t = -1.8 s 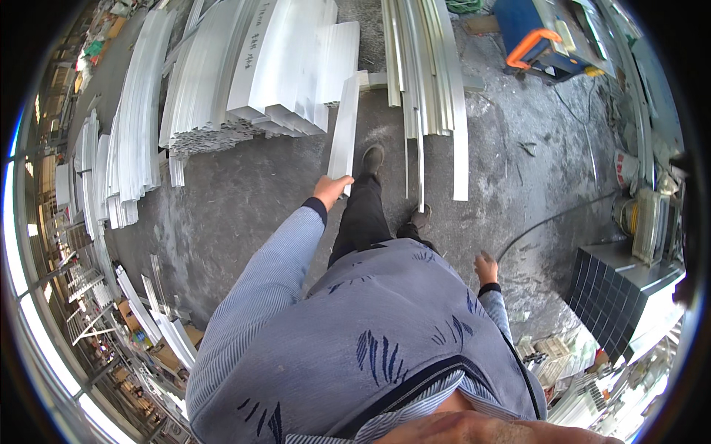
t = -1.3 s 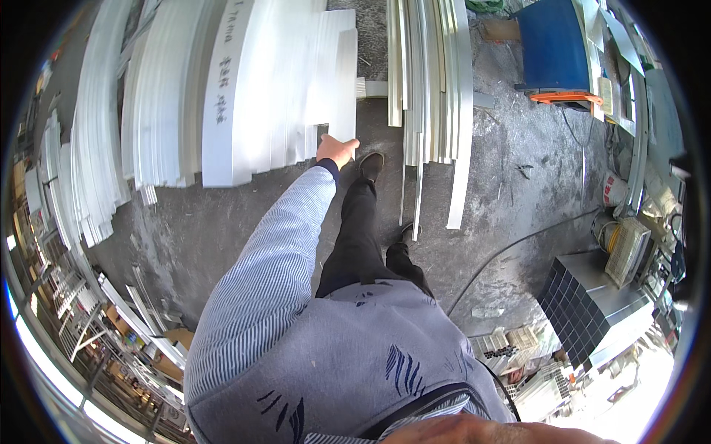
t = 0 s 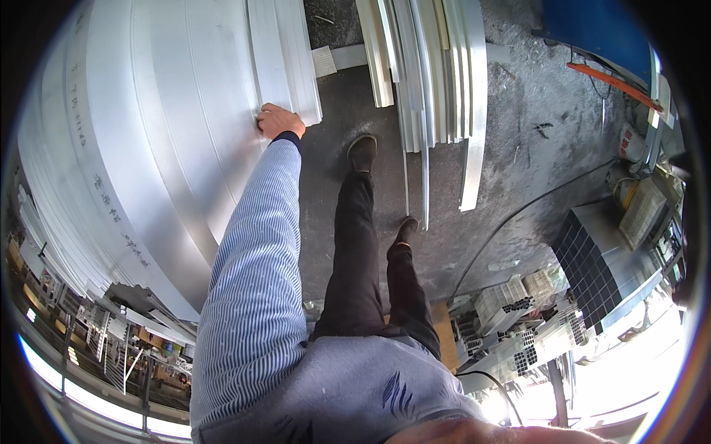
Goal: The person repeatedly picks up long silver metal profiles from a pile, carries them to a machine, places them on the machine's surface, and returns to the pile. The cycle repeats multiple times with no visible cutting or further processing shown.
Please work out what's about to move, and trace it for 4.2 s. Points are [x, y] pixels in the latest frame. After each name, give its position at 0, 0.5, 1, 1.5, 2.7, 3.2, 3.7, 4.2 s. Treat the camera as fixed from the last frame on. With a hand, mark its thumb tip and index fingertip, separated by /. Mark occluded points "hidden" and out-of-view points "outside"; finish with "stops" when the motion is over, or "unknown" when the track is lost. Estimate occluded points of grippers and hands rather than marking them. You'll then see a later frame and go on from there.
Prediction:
left hand: [291, 118]/[264, 112] [291, 112]/[280, 115] [357, 205]/[342, 203] [345, 254]/[332, 247] [359, 288]/[349, 285] [419, 287]/[416, 279] [473, 331]/[472, 324] [490, 313]/[494, 306]
right hand: [422, 322]/[423, 312] [420, 324]/[421, 315] [427, 302]/[429, 292] [438, 305]/[442, 297] [412, 340]/[413, 335] [391, 338]/[394, 331] [423, 353]/[424, 348] [447, 377]/[449, 379]

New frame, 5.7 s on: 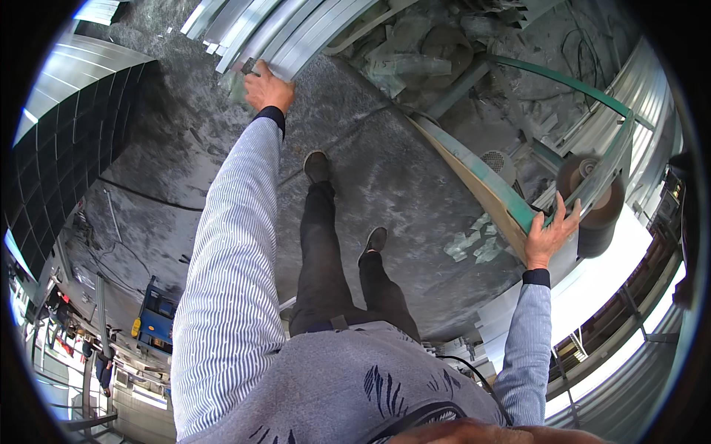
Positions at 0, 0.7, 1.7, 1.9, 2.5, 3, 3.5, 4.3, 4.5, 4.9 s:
bunch of narrow silver metal profiles: [319, 28] [327, 20] [456, 146] [494, 213] [556, 265] [537, 273] [603, 240] [584, 251] [555, 269] [524, 280]
left hand: [290, 81]/[259, 61] [292, 91]/[257, 65] [377, 291]/[377, 253] [417, 326]/[407, 298] [431, 327]/[433, 327] [444, 326]/[436, 314] [530, 285]/[532, 269] [511, 298]/[512, 288] [473, 313]/[469, 306] [441, 322]/[435, 316]
right hand: [542, 214]/[559, 192] [540, 213]/[556, 192] [525, 191]/[549, 177] [525, 222]/[550, 184] [516, 286]/[506, 260] [504, 281]/[500, 270] [565, 247]/[593, 236] [553, 252]/[582, 238] [513, 278]/[546, 264] [476, 296]/[512, 281]

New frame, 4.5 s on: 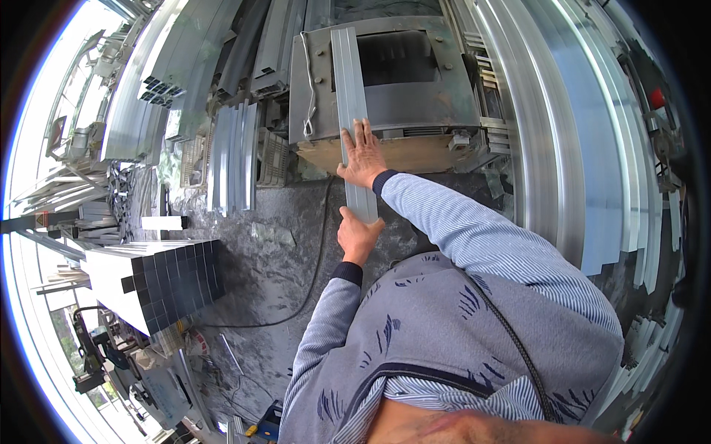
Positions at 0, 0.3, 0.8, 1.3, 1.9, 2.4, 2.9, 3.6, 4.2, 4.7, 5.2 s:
bunch of narrow silver metal profiles: [352, 120] [354, 154] [351, 109] [359, 60] [362, 126] [360, 161] [364, 110] [353, 92] [362, 162] [357, 115] [352, 61]
left hand: [380, 222]/[351, 215] [378, 258]/[350, 251] [373, 213]/[345, 206] [379, 130]/[351, 125] [384, 231]/[356, 224] [378, 267]/[353, 261] [378, 181]/[391, 185] [362, 165]/[377, 166] [374, 261]/[383, 254] [376, 206]/[375, 202] [366, 115]/[362, 121]
right hand: [342, 165]/[346, 129] [341, 204]/[347, 166] [336, 159]/[342, 124] [345, 82]/[351, 55] [349, 176]/[353, 140] [369, 186]/[383, 158] [350, 124]/[373, 98] [341, 111]/[348, 80] [351, 200]/[357, 164] [344, 145]/[350, 113] [338, 64]/[344, 44]

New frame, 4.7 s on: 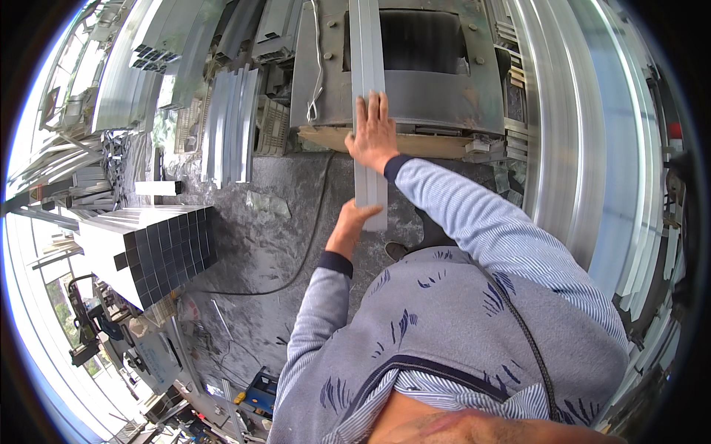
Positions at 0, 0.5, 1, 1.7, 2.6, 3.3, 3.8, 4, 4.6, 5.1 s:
bunch of narrow silver metal profiles: [370, 102] [370, 38] [372, 97] [372, 172] [370, 194] [371, 190] [371, 159] [371, 114] [364, 55] [367, 108]
left hand: [381, 206]/[380, 199] [380, 103]/[374, 107] [382, 198]/[379, 192] [376, 266]/[374, 256] [354, 271]/[361, 268] [380, 285]/[378, 270] [383, 264]/[380, 253] [380, 217]/[377, 207] [375, 122]/[371, 120] [378, 211]/[374, 202]
right hand: [351, 134]/[362, 99] [352, 39]/[362, 17] [355, 125]/[362, 95] [353, 198]/[363, 167] [362, 228]/[366, 222] [377, 234]/[387, 208] [355, 207]/[366, 171] [352, 151]/[364, 114] [345, 62]/[357, 33] [351, 147]/[360, 113]

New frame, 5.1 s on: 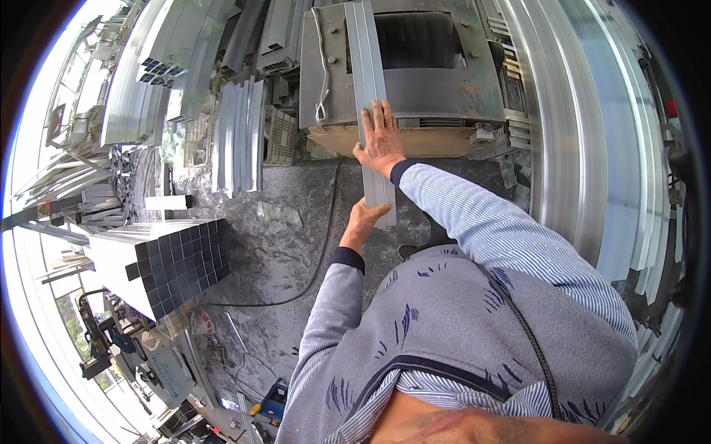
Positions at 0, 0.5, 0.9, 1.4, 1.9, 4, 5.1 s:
bunch of narrow silver metal profiles: [372, 105] [373, 151] [372, 81] [377, 60] [382, 121] [375, 125] [367, 42]
left hand: [390, 205]/[385, 198] [392, 260]/[388, 249] [388, 174]/[384, 167] [390, 141]/[386, 137] [397, 222]/[391, 213] [396, 233]/[369, 224] [388, 121]/[356, 110]
right hand: [360, 144]/[366, 111] [364, 206]/[369, 172] [358, 111]/[366, 79] [360, 81]/[369, 52] [368, 161]/[377, 126] [362, 176]/[366, 141] [349, 64]/[355, 35]

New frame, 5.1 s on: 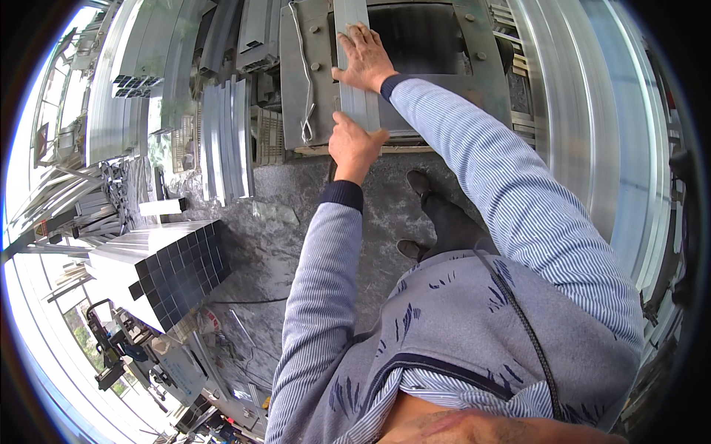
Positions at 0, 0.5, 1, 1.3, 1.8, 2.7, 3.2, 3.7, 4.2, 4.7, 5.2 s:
bunch of narrow silver metal profiles: [354, 44] [367, 118] [366, 173] [371, 163] [373, 72] [377, 196] [378, 244] [306, 203] [390, 143] [379, 76] [387, 143]
left hand: [382, 138]/[346, 126] [391, 231]/[361, 221] [387, 279]/[361, 273] [388, 281]/[365, 268] [387, 144]/[406, 143] [376, 279]/[391, 263] [367, 311]/[377, 304] [320, 299]/[318, 279] [408, 246]/[399, 241] [401, 161]/[399, 161] [405, 245]/[402, 237]
right hand: [335, 71]/[341, 36] [351, 173]/[356, 134] [363, 233]/[361, 196] [378, 209]/[372, 189] [359, 88]/[378, 49] [376, 242]/[385, 188] [392, 222]/[355, 233] [308, 229]/[297, 195] [371, 133]/[398, 117] [356, 62]/[364, 33] [369, 148]/[379, 115]

